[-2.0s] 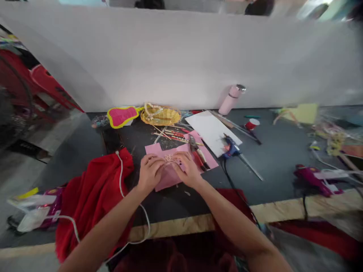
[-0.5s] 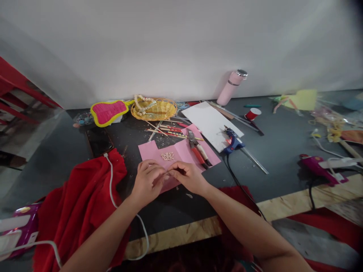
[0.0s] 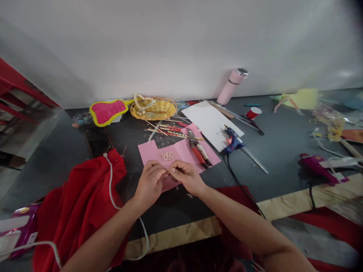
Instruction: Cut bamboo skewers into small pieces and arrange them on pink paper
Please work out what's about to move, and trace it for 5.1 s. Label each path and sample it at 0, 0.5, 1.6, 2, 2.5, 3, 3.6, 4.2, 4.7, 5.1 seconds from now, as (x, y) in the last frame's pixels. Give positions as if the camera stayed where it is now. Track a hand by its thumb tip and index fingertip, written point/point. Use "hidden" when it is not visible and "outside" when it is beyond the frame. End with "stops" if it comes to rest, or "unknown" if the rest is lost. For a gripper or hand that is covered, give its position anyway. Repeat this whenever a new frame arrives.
small bamboo skewer piece: (168, 172) (156, 163) (167, 171) (161, 165) (162, 165) (163, 166) (167, 170) stops
left hand: (163, 173)/(170, 175) (154, 165)/(157, 164) (165, 172)/(166, 171) (160, 167)/(161, 166) (161, 167)/(162, 167) (163, 169)/(163, 168) (162, 172)/(166, 170) (163, 174)/(167, 173) stops
right hand: (170, 169)/(171, 175) (177, 162)/(171, 161) (171, 173)/(166, 172) (179, 161)/(170, 154) (180, 163)/(169, 157) (177, 161)/(171, 160) (173, 171)/(169, 170) (171, 172)/(166, 170) stops

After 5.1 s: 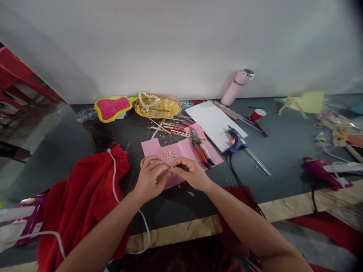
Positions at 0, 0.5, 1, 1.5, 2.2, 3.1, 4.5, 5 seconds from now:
right hand: (172, 169)/(170, 168) (172, 169)/(171, 168) (172, 170)/(171, 166) (172, 169)/(170, 168) (173, 169)/(172, 170) (174, 170)/(174, 175) (173, 178)/(170, 176) (173, 178)/(170, 177)

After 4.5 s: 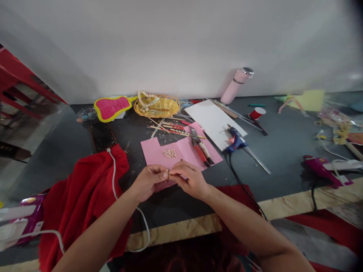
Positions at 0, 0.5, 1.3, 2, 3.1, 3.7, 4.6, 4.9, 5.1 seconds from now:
right hand: (172, 177)/(169, 175) (172, 176)/(169, 175) (172, 177)/(169, 170) (172, 179)/(167, 174) (172, 174)/(169, 170) (175, 168)/(174, 171) (172, 169)/(174, 173) stops

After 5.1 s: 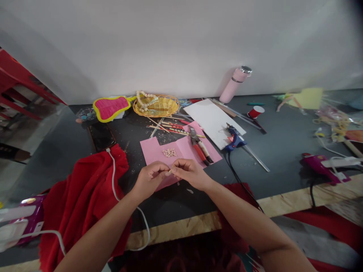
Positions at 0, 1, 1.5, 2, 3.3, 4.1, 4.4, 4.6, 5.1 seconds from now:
red-handled pruning shears: (197, 144) (197, 144) (197, 144) (197, 144) (208, 128) (171, 159) (171, 160) (170, 160) (167, 162)
small bamboo skewer piece: (170, 171) (170, 170) (169, 170) (166, 165) (153, 154) (146, 150) (147, 150) (149, 151) (150, 155)
left hand: (169, 173)/(169, 174) (169, 172)/(170, 173) (170, 172)/(170, 174) (165, 168)/(166, 169) (154, 159)/(154, 160) (146, 153)/(147, 153) (147, 154)/(150, 155) (150, 155)/(152, 155) (153, 157)/(154, 158)
right hand: (172, 169)/(172, 174) (172, 167)/(172, 172) (171, 168)/(172, 173) (177, 163)/(174, 161) (205, 140)/(204, 136) (186, 171)/(177, 167) (186, 170)/(177, 167) (185, 171)/(176, 168) (184, 171)/(173, 169)

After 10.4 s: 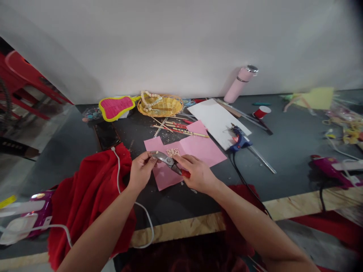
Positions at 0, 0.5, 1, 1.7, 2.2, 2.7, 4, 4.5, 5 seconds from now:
right hand: (184, 173)/(172, 156) (183, 171)/(178, 160) (183, 172)/(180, 171) (185, 172)/(179, 169) (183, 172)/(178, 170) (183, 172)/(175, 154) stops

